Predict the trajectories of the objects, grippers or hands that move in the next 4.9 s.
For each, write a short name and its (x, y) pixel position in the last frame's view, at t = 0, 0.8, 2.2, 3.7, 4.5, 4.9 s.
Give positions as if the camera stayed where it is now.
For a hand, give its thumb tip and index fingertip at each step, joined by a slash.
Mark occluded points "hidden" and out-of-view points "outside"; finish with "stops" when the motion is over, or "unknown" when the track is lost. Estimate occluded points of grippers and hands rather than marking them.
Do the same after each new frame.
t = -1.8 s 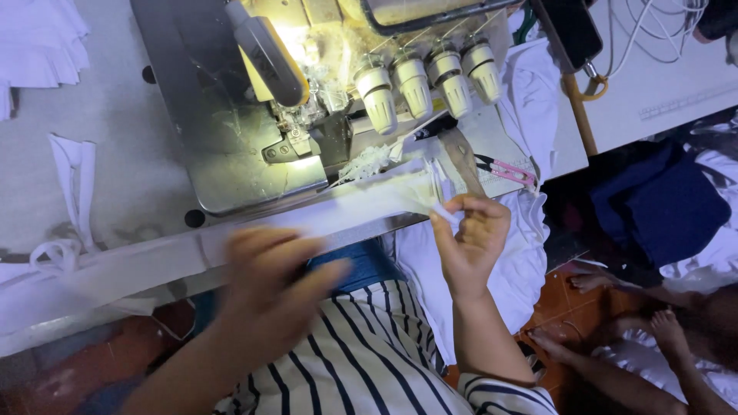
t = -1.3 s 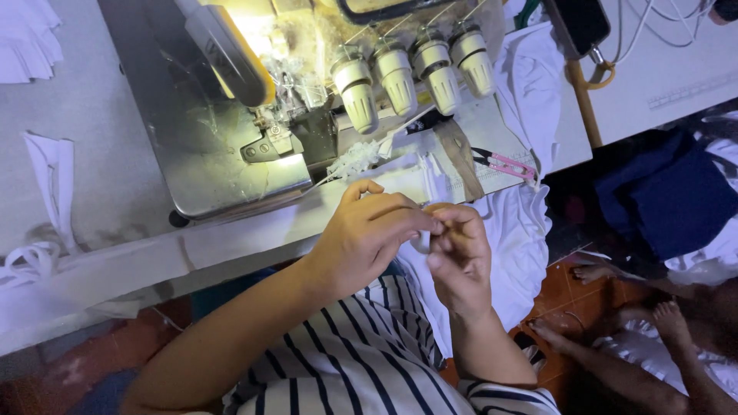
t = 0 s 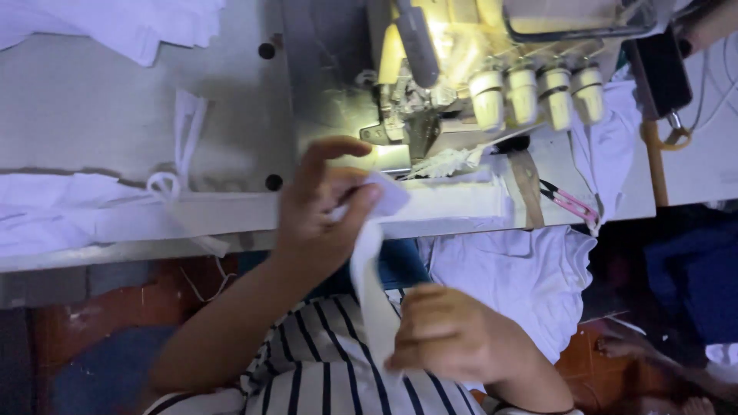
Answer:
white fabric strip: (369, 242) (409, 234) (363, 147) (314, 113) stops
white fabric strip: hidden hidden hidden (493, 205) (495, 212) (439, 227)
left hand: (378, 190)/(366, 160) (396, 245)/(409, 208) (341, 130)/(372, 129) (478, 208)/(497, 197) (485, 210)/(486, 219) (436, 232)/(433, 243)
right hand: (426, 350)/(397, 352) (417, 239)/(425, 231) (415, 136)/(409, 128) (490, 212)/(504, 223) (521, 210)/(519, 209) (474, 233)/(472, 226)

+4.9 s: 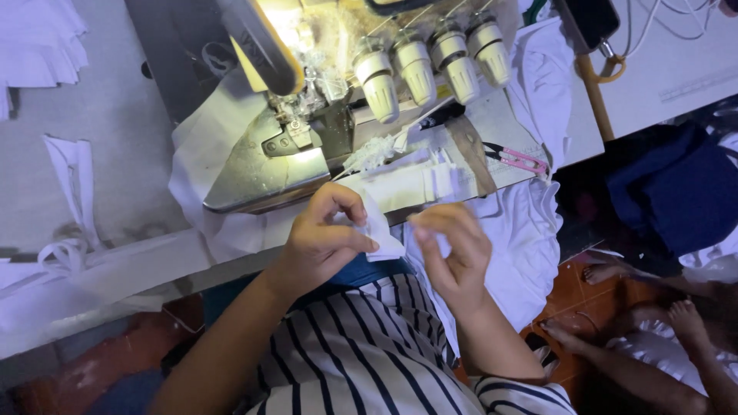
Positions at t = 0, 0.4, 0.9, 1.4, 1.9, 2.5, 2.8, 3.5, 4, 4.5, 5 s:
white fabric strip: (375, 231) (381, 252) (287, 239) (295, 274) (310, 256) (282, 201) (283, 173) (252, 131) (208, 144) stops
white fabric strip: hidden hidden hidden hidden hidden hidden hidden hidden hidden (398, 209) (354, 219)
left hand: (373, 237)/(372, 250) (378, 237)/(380, 246) (215, 276)/(247, 289) (324, 246)/(300, 197) (320, 253)/(289, 197) (277, 188)/(275, 170) (252, 160)/(280, 169) (249, 120)/(249, 110) (217, 136)/(242, 116) (398, 202)/(399, 205) (349, 243)/(351, 262)
right hand: (415, 227)/(412, 220) (390, 249)/(388, 244) (435, 203)/(437, 196) (334, 320)/(316, 310) (349, 245)/(358, 240) (328, 186)/(344, 166) (332, 157)/(324, 152) (328, 128)/(336, 131) (413, 190)/(428, 184) (416, 220)/(421, 216) (408, 200)/(398, 196)

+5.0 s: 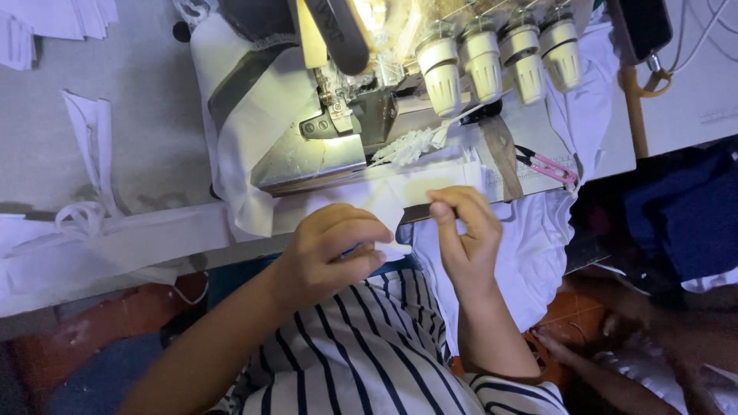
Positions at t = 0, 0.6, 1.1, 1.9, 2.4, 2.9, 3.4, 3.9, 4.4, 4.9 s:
white fabric strip: (386, 213) (342, 245) (333, 230) (344, 234) (351, 226) (330, 164) (320, 146) (287, 94) (231, 104) (231, 104)
white fabric strip: hidden hidden hidden hidden hidden hidden hidden hidden (398, 191) (389, 244)
left hand: (385, 238)/(385, 258) (329, 241)/(323, 241) (311, 236)/(328, 242) (355, 231)/(345, 199) (341, 235)/(349, 182) (300, 154)/(317, 163) (294, 129)/(321, 121) (288, 89)/(267, 74) (389, 210)/(397, 195) (381, 241)/(403, 241)
right hand: (441, 198)/(429, 193) (457, 176)/(462, 183) (425, 207)/(430, 214) (353, 264)/(351, 259) (365, 224)/(367, 211) (358, 153)/(363, 145) (371, 127)/(372, 120) (495, 151)/(497, 152) (473, 181)/(482, 187) (463, 182)/(476, 178)

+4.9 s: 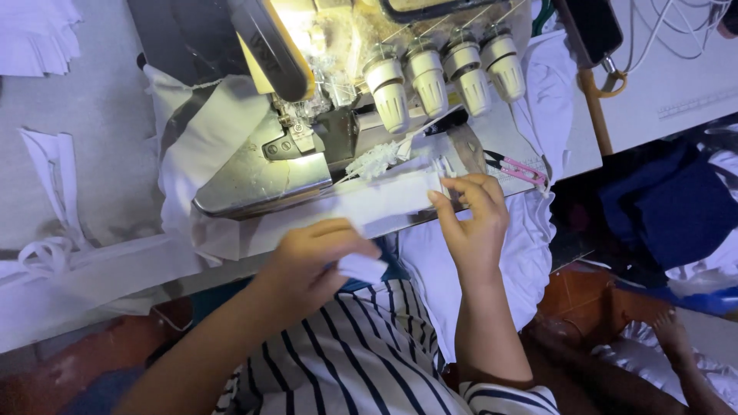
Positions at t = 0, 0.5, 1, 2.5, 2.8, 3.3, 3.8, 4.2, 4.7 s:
white fabric strip: (360, 259) (287, 264) (296, 244) (298, 179) (291, 171) (248, 126) (189, 144) stops
white fabric strip: hidden hidden hidden hidden hidden hidden (382, 197) (417, 214) (419, 251)
left hand: (352, 257)/(373, 256) (272, 269)/(276, 257) (255, 238)/(214, 210) (266, 169)/(290, 169) (262, 153)/(283, 148) (247, 117)/(220, 113) (379, 222)/(373, 217) (418, 207)/(421, 206) (420, 248)/(427, 250)
right hand: (434, 192)/(446, 187) (432, 192)/(431, 200) (349, 338)/(332, 331) (335, 162)/(325, 156) (335, 149)/(328, 142) (468, 156)/(469, 159) (436, 198)/(447, 202) (423, 227)/(452, 211) (420, 271)/(433, 221)

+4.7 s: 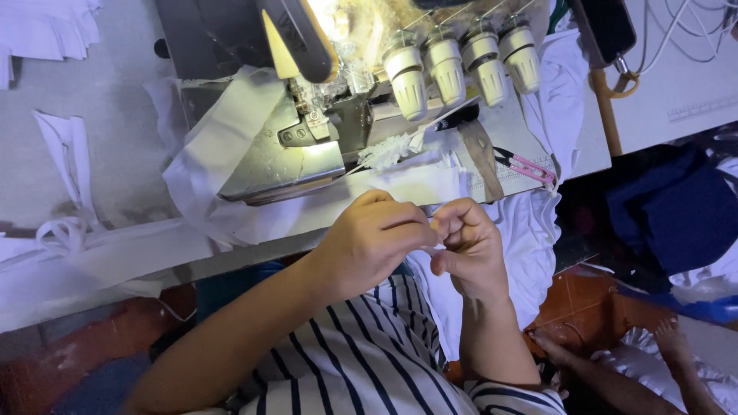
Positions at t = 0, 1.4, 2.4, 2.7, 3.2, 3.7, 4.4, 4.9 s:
white fabric strip: (429, 242) (323, 242) (310, 172) (303, 158) (270, 112) (232, 126) stops
white fabric strip: hidden hidden hidden hidden hidden (385, 194) (430, 193) (419, 228)
left hand: (431, 238)/(438, 240) (318, 236)/(309, 226) (279, 155)/(294, 155) (269, 144)/(293, 147) (234, 129)/(271, 83) (309, 197)/(327, 192) (421, 204)/(437, 200) (413, 222)/(423, 231)
right hand: (428, 264)/(442, 215) (332, 247)/(343, 245) (343, 155)/(338, 148) (347, 137)/(340, 128) (363, 137)/(366, 143) (464, 187)/(468, 185) (447, 203)/(454, 208) (440, 234)/(421, 229)

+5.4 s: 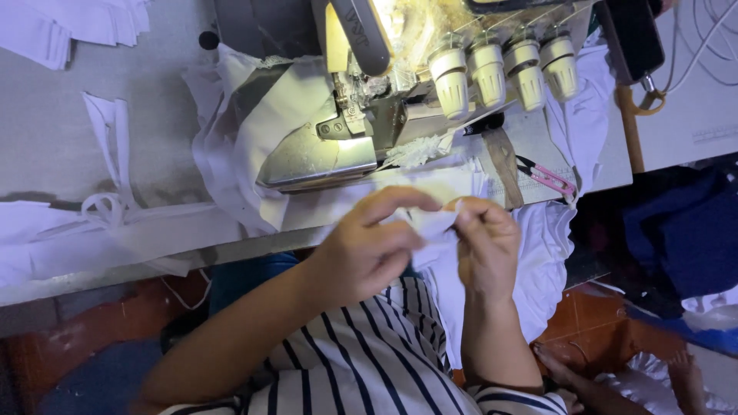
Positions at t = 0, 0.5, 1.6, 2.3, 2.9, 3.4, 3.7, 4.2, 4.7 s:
white fabric strip: (424, 221) (326, 232) (343, 167) (331, 138) (299, 96) (274, 117) stops
white fabric strip: hidden hidden hidden hidden (396, 185) (428, 190) (467, 197) (436, 185) (349, 248)
left hand: (419, 233)/(425, 239) (340, 210)/(335, 181) (323, 158)/(334, 153) (298, 120)/(332, 110) (262, 114)/(291, 63) (425, 212)/(430, 203) (467, 192)/(460, 202) (428, 220)/(431, 228) (367, 209)/(341, 183)
right hand: (461, 208)/(459, 206) (367, 317)/(344, 321) (367, 160)/(384, 137) (385, 123)/(377, 117) (491, 185)/(501, 178) (494, 192)/(497, 192) (489, 197)/(489, 200) (502, 178)/(502, 179) (390, 333)/(361, 336)

